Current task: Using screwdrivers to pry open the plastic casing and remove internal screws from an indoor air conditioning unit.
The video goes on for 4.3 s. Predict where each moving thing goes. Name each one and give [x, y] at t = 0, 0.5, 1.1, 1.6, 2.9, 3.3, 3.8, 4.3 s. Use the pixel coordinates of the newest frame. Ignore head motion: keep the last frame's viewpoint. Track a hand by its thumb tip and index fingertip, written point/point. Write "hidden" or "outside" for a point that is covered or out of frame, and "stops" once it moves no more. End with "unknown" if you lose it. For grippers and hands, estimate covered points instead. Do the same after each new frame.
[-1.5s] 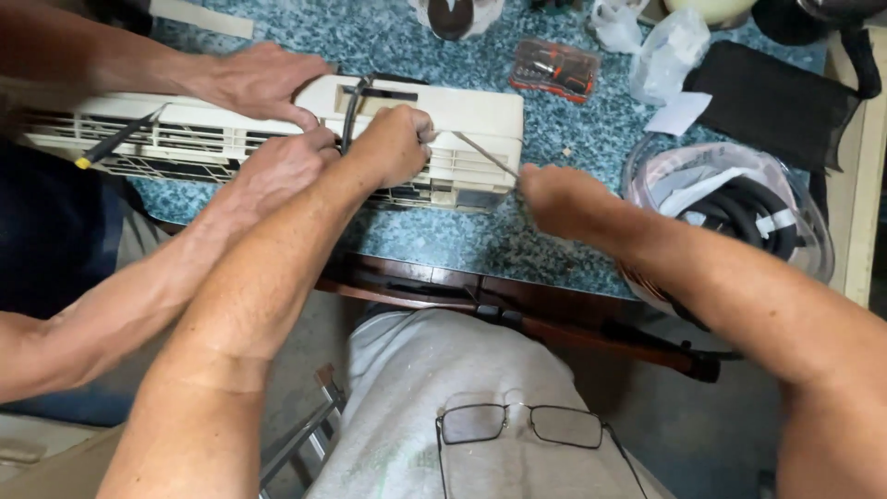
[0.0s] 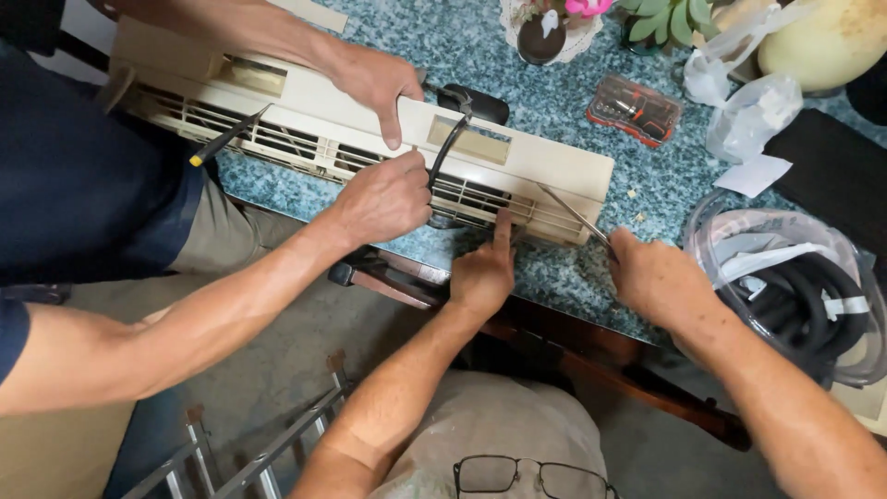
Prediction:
long blue-handled screwdriver: [596, 231] [683, 277] [623, 264] [666, 201] [641, 119] [627, 158] [630, 189] [643, 275]
small silver screwdriver: hidden [440, 255] [436, 237] [520, 233] [532, 227] [548, 237] [571, 251] [594, 156]
black power cable: [446, 146] [446, 146] [460, 161] [543, 178] [600, 202] [601, 239] [624, 224] [624, 224]
cream indoor air conditioning unit: [353, 146] [353, 146] [353, 146] [353, 146] [353, 146] [353, 146] [353, 146] [340, 133]
left hand: [509, 251]/[501, 210] [446, 251]/[446, 240] [456, 227]/[440, 216] [540, 232]/[530, 237] [609, 236]/[568, 226] [583, 268]/[578, 283] [573, 241]/[565, 235] [607, 154]/[583, 156]
right hand: [612, 265]/[625, 262] [660, 312]/[669, 312] [603, 288]/[615, 306] [628, 225]/[634, 241] [615, 149]/[614, 143] [604, 194]/[608, 187] [620, 213]/[637, 192] [651, 299]/[642, 271]

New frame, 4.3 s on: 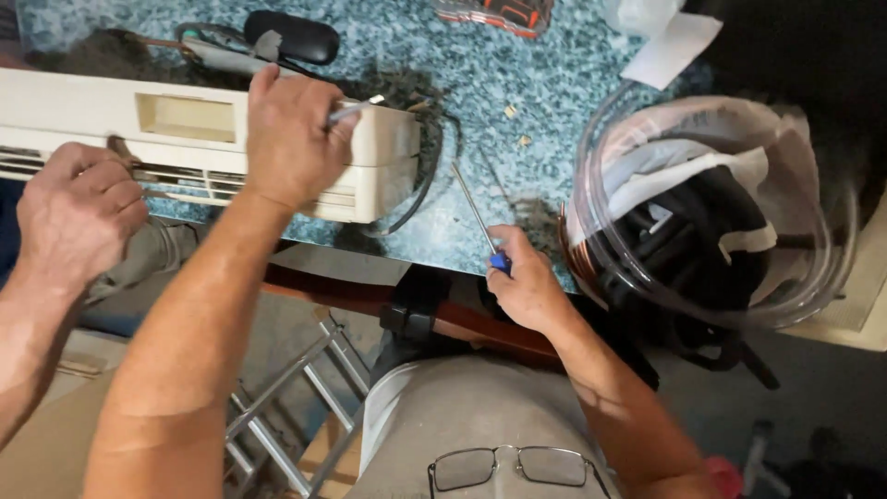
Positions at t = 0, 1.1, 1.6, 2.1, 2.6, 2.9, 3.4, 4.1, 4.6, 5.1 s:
long blue-handled screwdriver: [488, 238] [465, 187] [466, 173] [461, 166] [464, 174] [464, 181] [427, 211] [436, 204] [430, 207] [403, 206]
small silver screwdriver: [346, 112] [355, 117] [357, 115] [351, 113] [349, 108] [353, 104] [353, 96] [353, 86] stops
cream indoor air conditioning unit: [83, 139] [91, 129] [88, 120] [82, 126] [85, 125] [83, 118] [91, 115] [89, 104] stops
left hand: [358, 108]/[338, 115] [386, 131]/[341, 113] [385, 124]/[340, 116] [380, 126]/[337, 116] [383, 119]/[338, 112] [385, 117]/[337, 109] [383, 111]/[336, 105] [382, 101]/[329, 96] [381, 103]/[329, 101] [382, 105]/[327, 103]
right hand: [492, 269]/[491, 231] [471, 193]/[495, 203] [476, 186]/[515, 192] [466, 175]/[507, 169] [467, 181]/[506, 184] [464, 191]/[502, 194] [425, 218]/[438, 237] [439, 215]/[455, 237] [431, 216]/[451, 241] [407, 214]/[421, 249]

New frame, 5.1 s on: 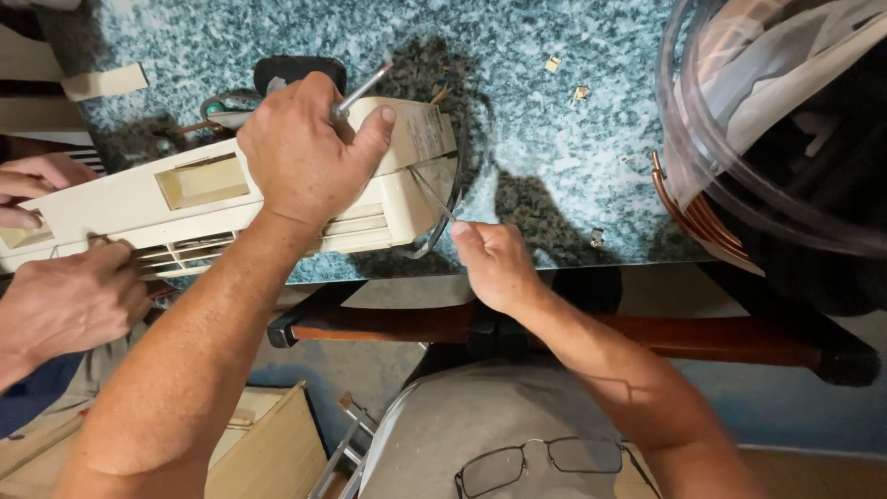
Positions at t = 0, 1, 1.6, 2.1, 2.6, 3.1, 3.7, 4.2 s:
long blue-handled screwdriver: [450, 216] [451, 188] [449, 191] [446, 180] [437, 181] [439, 166] [444, 155] [447, 152]
small silver screwdriver: [351, 98] [345, 95] [343, 100] [342, 100] [338, 99] [334, 94] [338, 89] [338, 85]
cream indoor air conditioning unit: [132, 215] [121, 209] [120, 212] [131, 212] [131, 205] [120, 202] [115, 206] [117, 211]
left hand: [385, 109]/[326, 131] [380, 101]/[318, 123] [361, 94]/[321, 127] [363, 99]/[317, 131] [358, 97]/[315, 129] [354, 92]/[311, 125] [362, 89]/[321, 119] [370, 85]/[304, 117]
right hand: [458, 225]/[485, 260] [457, 198]/[481, 216] [456, 199]/[480, 221] [450, 186]/[476, 198] [441, 184]/[464, 197] [440, 167]/[472, 169] [444, 157]/[476, 157] [446, 152]/[478, 149]

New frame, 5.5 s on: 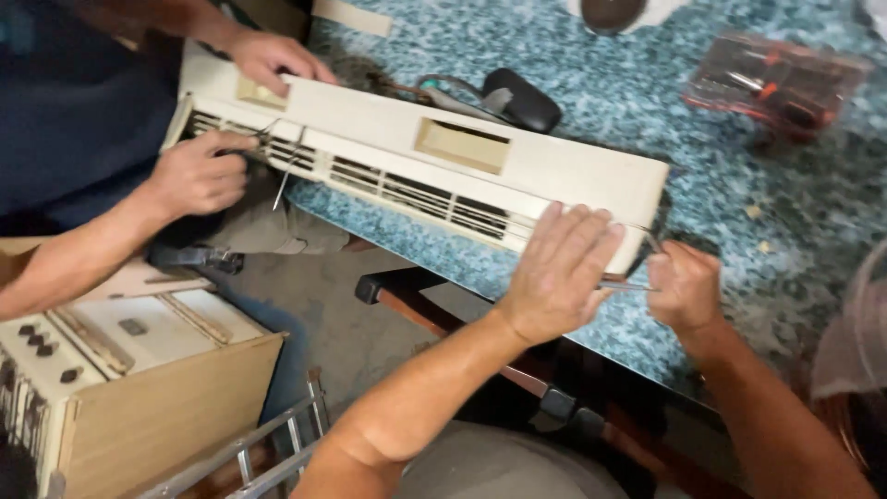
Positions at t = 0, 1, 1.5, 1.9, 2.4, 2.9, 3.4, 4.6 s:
long blue-handled screwdriver: [656, 249] [660, 245] [657, 243] [652, 243] [656, 240] [652, 240] [655, 246] [658, 271]
small silver screwdriver: [613, 284] [622, 287] [613, 287] [618, 292] [620, 289] [620, 290] [629, 294] [644, 285]
cream indoor air conditioning unit: [381, 159] [373, 160] [367, 143] [373, 141] [378, 138] [381, 136] [371, 134] [354, 159]
left hand: [627, 286]/[623, 229] [623, 270]/[623, 220] [626, 268]/[625, 220] [624, 272]/[624, 225] [625, 266]/[626, 221] [623, 268]/[624, 224] [625, 267]/[629, 226] [652, 276]/[636, 220]
right hand: [654, 254]/[658, 281] [654, 250]/[670, 284] [653, 247]/[665, 257] [654, 240]/[668, 256] [655, 236]/[669, 251] [651, 239]/[663, 250] [648, 245]/[657, 264] [652, 284]/[654, 308]

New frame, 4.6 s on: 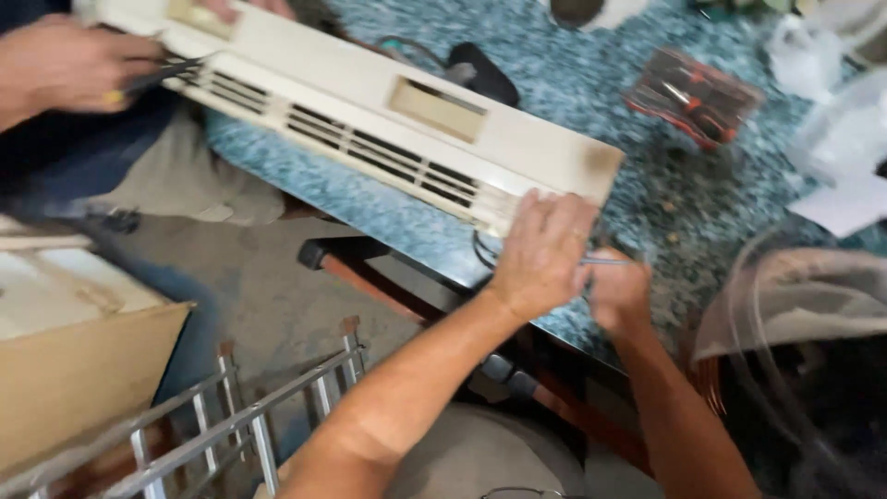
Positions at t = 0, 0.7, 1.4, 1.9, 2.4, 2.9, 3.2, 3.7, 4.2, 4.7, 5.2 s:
long blue-handled screwdriver: [593, 252] [603, 263] [604, 257] [616, 253] [620, 255] [619, 250] [612, 249] stops
small silver screwdriver: [593, 261] [598, 259] [604, 250] [588, 261] [600, 259] [611, 257] [611, 254] [606, 260] [605, 260] [610, 263] [614, 264]
cream indoor air conditioning unit: [326, 111] [331, 127] [332, 120] [301, 120] [317, 120] [323, 111] [320, 107] [339, 97] [327, 105] [334, 109] [333, 110]
left hand: [599, 253]/[593, 203] [590, 256]/[585, 202] [590, 243]/[585, 210] [572, 246]/[573, 239] [586, 243]/[578, 219] [595, 236]/[593, 196] [600, 244]/[597, 194] [609, 241]/[599, 190] [603, 240]/[598, 190] [605, 239]/[596, 196] [609, 236]/[597, 195]
right hand: [587, 263]/[587, 284] [617, 273]/[627, 307] [611, 258]/[618, 300] [620, 264]/[614, 282] [617, 259]/[617, 284] [610, 262]/[618, 286] [605, 254]/[607, 282] [602, 255]/[599, 275] [606, 251]/[598, 276] [599, 247]/[596, 276] [600, 244]/[595, 278]

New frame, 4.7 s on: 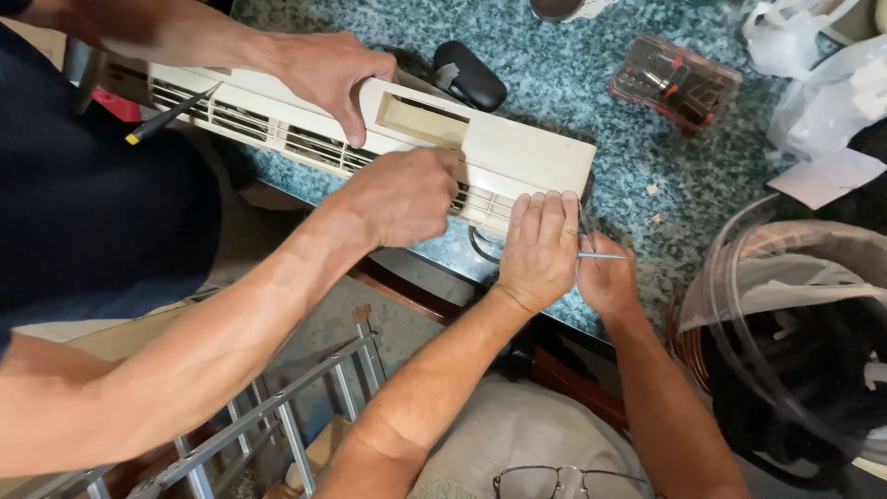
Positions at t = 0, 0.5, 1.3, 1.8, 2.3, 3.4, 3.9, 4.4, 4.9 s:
long blue-handled screwdriver: [589, 236] [589, 236] [591, 239] [586, 229] [588, 236] [596, 243] [600, 262] [604, 264] [598, 300]
small silver screwdriver: [586, 255] [590, 256] [596, 259] [576, 330] [516, 314] [485, 328] [549, 302] [548, 307] [548, 297]
cream indoor air conditioning unit: [330, 128] [329, 128] [333, 131] [330, 132] [330, 132] [330, 132] [329, 155] [327, 147] [319, 142]
left hand: [581, 234]/[571, 195] [585, 231]/[572, 194] [578, 232]/[576, 198] [564, 303]/[580, 271] [522, 300]/[517, 290] [496, 312]/[489, 291] [544, 281]/[543, 245] [538, 282]/[538, 250] [530, 275]/[541, 242]
right hand: [584, 235]/[582, 263] [584, 233]/[581, 265] [584, 238]/[585, 262] [581, 235]/[586, 256] [583, 234]/[586, 260] [583, 238]/[593, 264] [612, 283]/[598, 282] [611, 279]/[608, 286] [592, 321]/[581, 298]

